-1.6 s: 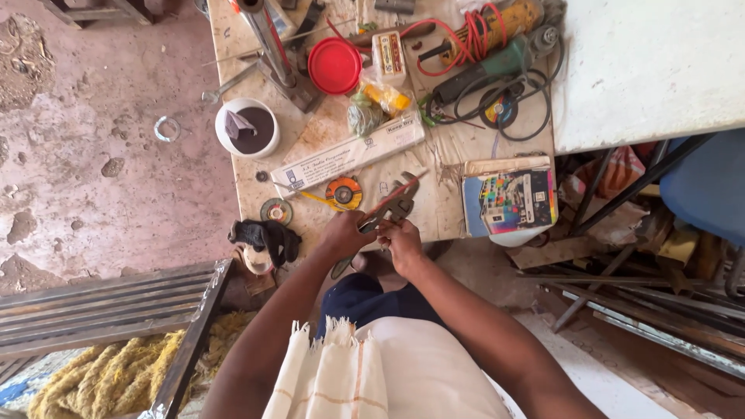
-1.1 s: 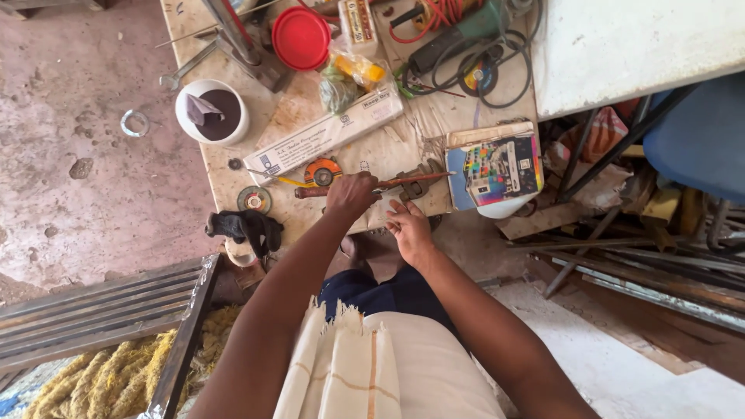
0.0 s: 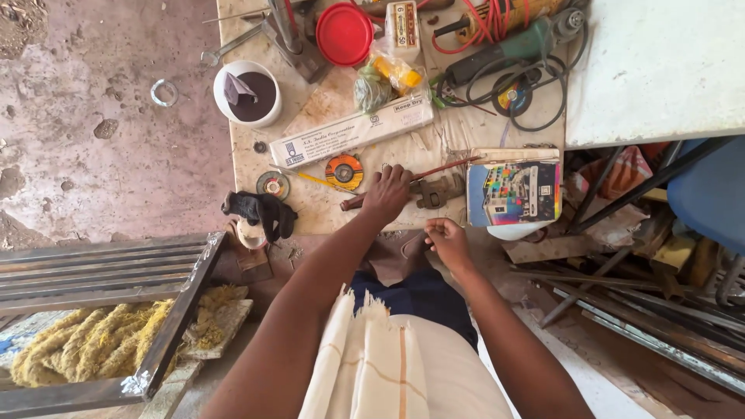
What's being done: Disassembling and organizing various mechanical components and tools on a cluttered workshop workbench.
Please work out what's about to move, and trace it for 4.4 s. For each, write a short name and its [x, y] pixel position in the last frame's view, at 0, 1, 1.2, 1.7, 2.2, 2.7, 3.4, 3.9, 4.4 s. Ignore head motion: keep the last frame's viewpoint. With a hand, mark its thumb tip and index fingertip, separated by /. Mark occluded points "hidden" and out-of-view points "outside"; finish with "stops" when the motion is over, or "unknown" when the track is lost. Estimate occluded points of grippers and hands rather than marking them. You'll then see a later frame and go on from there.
long white cardboard box: [352, 132] [352, 132] [352, 132] [352, 132] [352, 132] [352, 132] [349, 144] [395, 165] [407, 172]
orange and yellow grinding disc: [343, 172] [343, 172] [343, 172] [343, 172] [343, 172] [345, 173] [458, 186] [471, 184] [449, 185]
left hand: [412, 200]/[408, 180] [367, 171]/[359, 138] [354, 164]/[339, 123] [351, 169]/[346, 125] [350, 164]/[345, 120] [331, 168]/[326, 135] [366, 165]/[358, 128] [408, 188]/[407, 150] [418, 181]/[419, 158]
right hand: [428, 229]/[426, 223] [465, 214]/[459, 206] [456, 215]/[450, 209] [423, 157]/[436, 150] [413, 170]/[416, 155] [355, 182]/[373, 169] [461, 200]/[473, 194] [474, 198]/[485, 193] [462, 195]/[467, 188]

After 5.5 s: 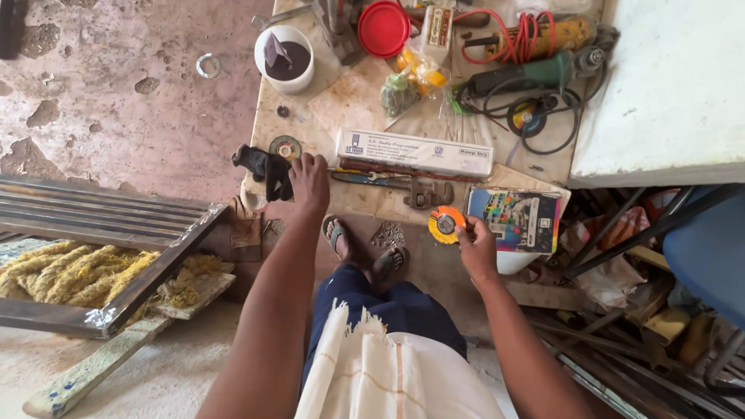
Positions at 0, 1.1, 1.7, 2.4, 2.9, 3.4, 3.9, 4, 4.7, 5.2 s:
orange and yellow grinding disc: [447, 223] [346, 191] [329, 171] stops
small worn grey grinding disc: [285, 149] [309, 174] hidden hidden hidden hidden hidden hidden hidden hidden
clear bag of yellow parts: [421, 69] [421, 69] [421, 69] [421, 69] [430, 63] [475, 78] [588, 148] [590, 160] [587, 185] [572, 173]
greenish bag of small hardware: [399, 94] [399, 94] [399, 94] [399, 94] [399, 94] [430, 96] [473, 113] [498, 126] [519, 138] [519, 138]
left hand: [320, 172]/[320, 166] [303, 173]/[301, 163] [285, 144]/[283, 137] [295, 142]/[296, 140] [373, 128]/[374, 122] [430, 101]/[436, 74] [471, 106]/[484, 99] [499, 119]/[512, 111] [517, 120]/[541, 104] [401, 157]/[410, 151]
right hand: [457, 227]/[459, 219] [343, 189]/[348, 180] [337, 171]/[336, 164] [404, 115]/[444, 115] [421, 93]/[445, 86] [476, 114]/[487, 108] [581, 174]/[588, 178] [585, 184]/[591, 186] [585, 199]/[593, 205] [583, 191]/[604, 175]

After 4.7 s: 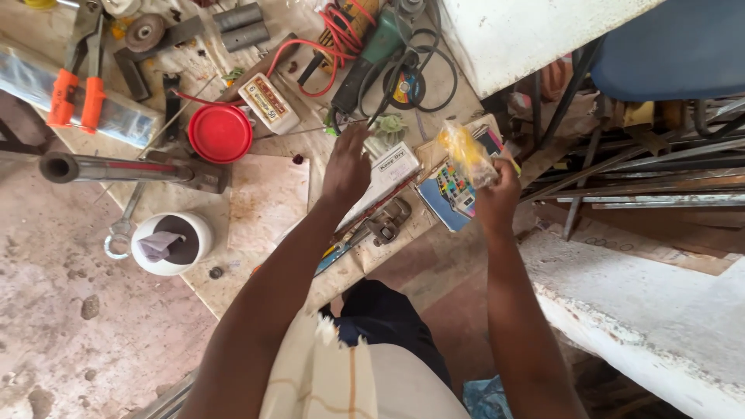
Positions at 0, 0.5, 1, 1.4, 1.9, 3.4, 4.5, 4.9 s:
clear bag of yellow parts: [467, 154] [450, 147] [436, 139] stops
small white labelled screw box: [268, 104] [268, 104] [260, 124] [315, 118] [455, 92] [453, 78] [453, 78] hidden
left hand: [364, 157]/[370, 132] [297, 274]/[300, 262] [200, 350]/[198, 337] [196, 346]/[194, 335] [262, 273]/[264, 264] [176, 305]/[176, 295] [60, 274]/[61, 269] [17, 208]/[26, 201]
right hand: [475, 167]/[485, 165] [468, 161]/[471, 141] [243, 156]/[265, 118] [300, 144]/[328, 117] [440, 107]/[477, 89] [269, 254]/[275, 242] [200, 310]/[207, 305] [89, 227]/[98, 219]

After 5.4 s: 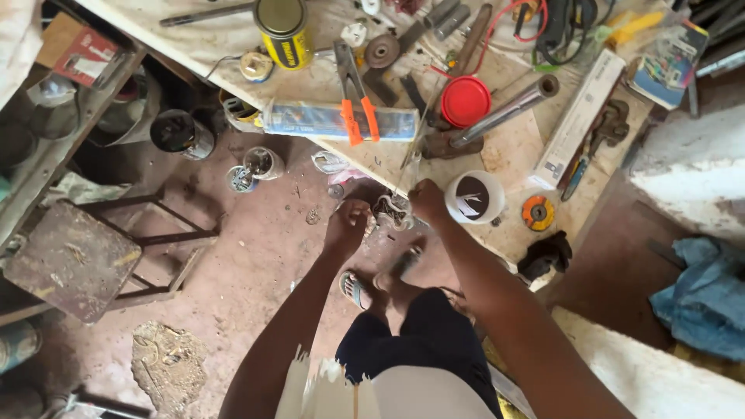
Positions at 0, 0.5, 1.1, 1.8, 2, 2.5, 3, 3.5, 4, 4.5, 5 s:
silver open-ended spanner: [355, 209] [355, 186] [340, 146] [324, 102] [287, 77] [113, 99] [55, 133] [93, 128] [88, 126] [100, 115] [105, 99]
thin welding rod: [420, 134] [425, 132] [414, 133] [347, 129] [323, 115] [190, 85] [130, 96] [152, 92] [157, 96] [162, 90] [179, 84]
left hand: [365, 214]/[367, 209] [370, 179]/[374, 181] [351, 143]/[357, 153] [337, 90]/[344, 95] [296, 63]/[304, 64] [114, 74]/[118, 76] [50, 105]/[55, 105] [86, 103]/[88, 102] [83, 99]/[93, 101] [95, 87]/[103, 90] [106, 76]/[114, 81]
right hand: [412, 191]/[416, 193] [406, 202]/[405, 196] [389, 166]/[389, 173] [343, 189]/[337, 177] [334, 189]/[327, 179] [265, 103]/[260, 98] [215, 99]/[198, 94] [220, 112]/[207, 99] [238, 151]/[228, 142] [243, 138]/[235, 130] [267, 106]/[263, 70]

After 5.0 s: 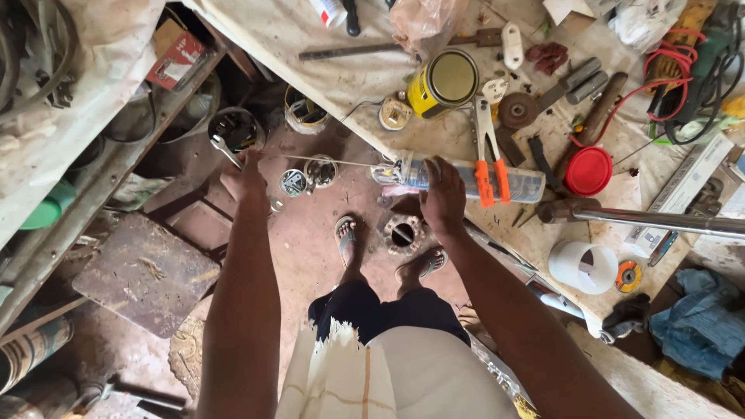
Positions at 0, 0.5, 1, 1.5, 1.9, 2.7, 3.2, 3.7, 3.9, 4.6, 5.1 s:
silver open-ended spanner: [244, 172] [251, 161] [377, 177] [372, 185] [383, 179] [427, 235] [475, 295] hidden hidden hidden outside
thin welding rod: [326, 161] [334, 150] [400, 186] hidden hidden hidden hidden hidden hidden hidden hidden
orange-handled rivet gun: [489, 154] [489, 154] [489, 154] [489, 154] [483, 160] [485, 194] [481, 206] [415, 210] [380, 199] [290, 257] [204, 254]
left hand: [251, 151]/[259, 157] [261, 140]/[267, 149] [394, 172]/[392, 171] [393, 182]/[393, 178] [408, 177]/[399, 179] [446, 231]/[450, 228] [502, 298]/[493, 293] [457, 327]/[432, 321] [401, 345]/[388, 333] [233, 357]/[227, 361] outside/[93, 389]
right hand: [421, 191]/[428, 160] [422, 191]/[429, 158] [427, 207]/[430, 187] [459, 237]/[463, 223] [487, 199]/[521, 180] [507, 228]/[501, 231] [505, 248]/[495, 252] [445, 248]/[429, 259] [431, 245]/[423, 238] [286, 331]/[292, 303] [190, 372]/[203, 339]

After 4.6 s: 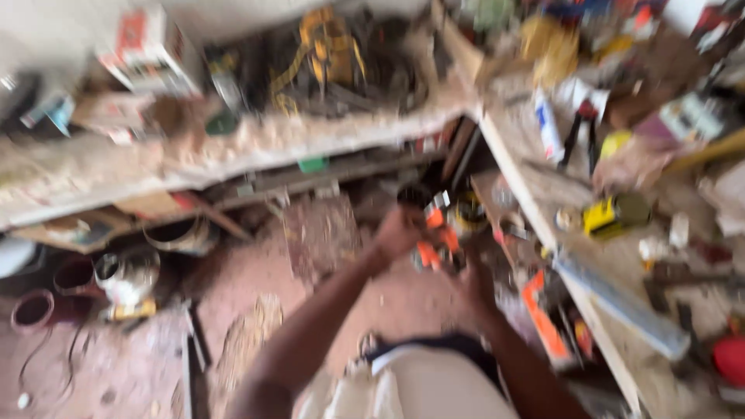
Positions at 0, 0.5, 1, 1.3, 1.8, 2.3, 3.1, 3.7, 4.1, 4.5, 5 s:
silver open-ended spanner: hidden [377, 179] [409, 81] outside outside outside outside outside outside outside [434, 55]
orange-handled rivet gun: [442, 247] [419, 193] [462, 36] outside outside outside outside outside outside outside hidden
left hand: [433, 230]/[423, 233] [395, 168]/[399, 174] [413, 55]/[422, 50] outside outside outside outside outside outside outside [438, 44]/[441, 44]
right hand: [439, 262]/[457, 250] [404, 221]/[420, 214] [447, 67]/[468, 46] outside outside outside outside outside outside outside [438, 85]/[432, 78]

